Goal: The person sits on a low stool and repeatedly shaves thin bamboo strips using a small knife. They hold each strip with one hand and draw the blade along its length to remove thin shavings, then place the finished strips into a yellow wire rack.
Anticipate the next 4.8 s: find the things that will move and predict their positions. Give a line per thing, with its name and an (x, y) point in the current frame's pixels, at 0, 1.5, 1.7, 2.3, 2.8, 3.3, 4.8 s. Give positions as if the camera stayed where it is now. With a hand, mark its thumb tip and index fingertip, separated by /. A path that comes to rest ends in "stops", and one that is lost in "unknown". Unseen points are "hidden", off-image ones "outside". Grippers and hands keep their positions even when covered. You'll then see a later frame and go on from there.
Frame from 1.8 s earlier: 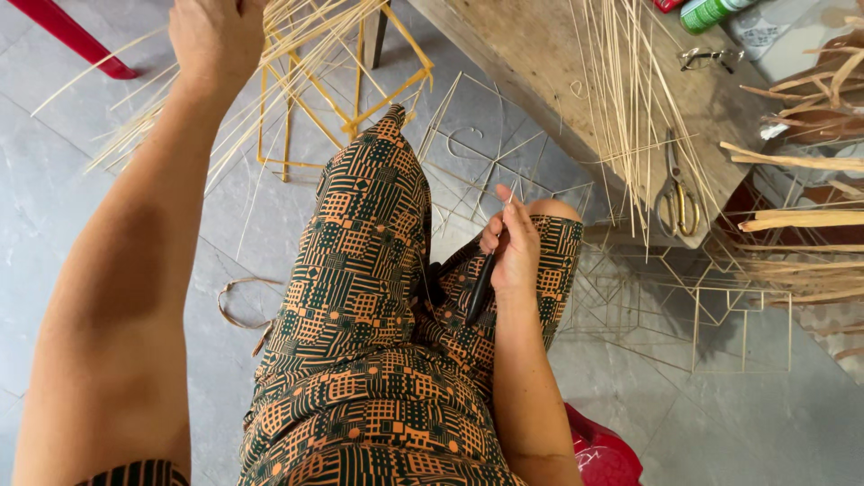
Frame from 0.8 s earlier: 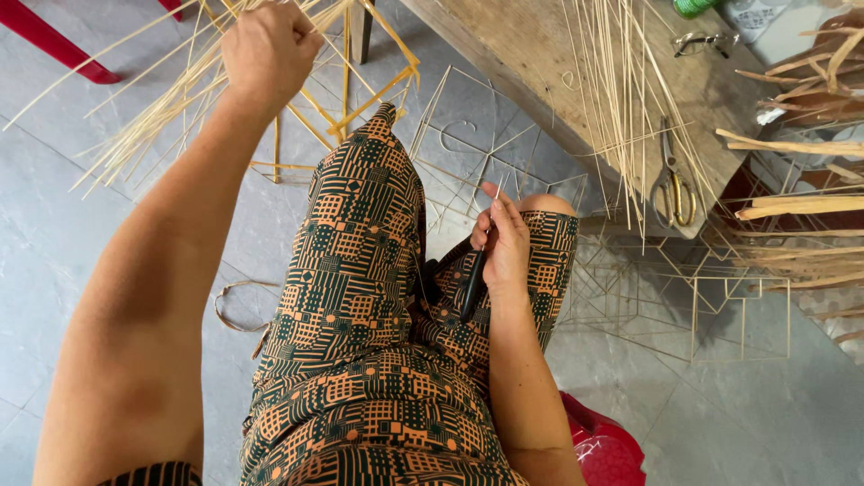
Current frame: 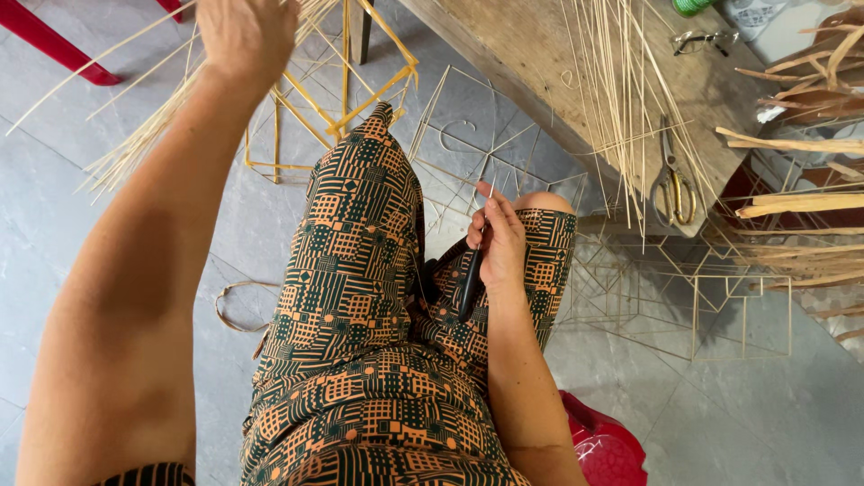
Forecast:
left hand: (287, 6)/(277, 6) (301, 1)/outside (285, 19)/(301, 22) (339, 12)/(346, 20) (336, 24)/(346, 31) (350, 52)/(346, 52) (337, 1)/outside

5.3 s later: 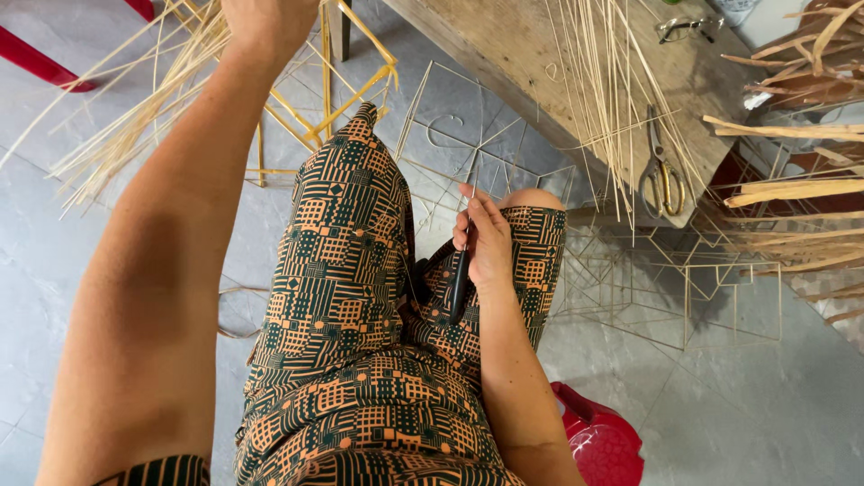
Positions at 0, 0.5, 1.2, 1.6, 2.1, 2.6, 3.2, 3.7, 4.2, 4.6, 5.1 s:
small black-handled knife: (466, 248) (465, 251) (500, 248) (504, 275) (604, 269) (491, 267) (457, 262) (563, 269) (489, 244) (533, 257) (507, 250)
thin bamboo strip: hidden hidden (628, 142) (567, 175) (517, 172) (535, 175) (488, 164) (471, 141) (518, 188) (530, 206) (510, 198)
right hand: (473, 203)/(462, 189) (472, 205)/(462, 192) (499, 244)/(543, 167) (512, 253)/(535, 192) (630, 240)/(672, 190) (495, 258)/(516, 195) (457, 268)/(470, 224) (573, 258)/(595, 203) (485, 247)/(509, 207) (541, 237)/(573, 207) (505, 250)/(561, 186)

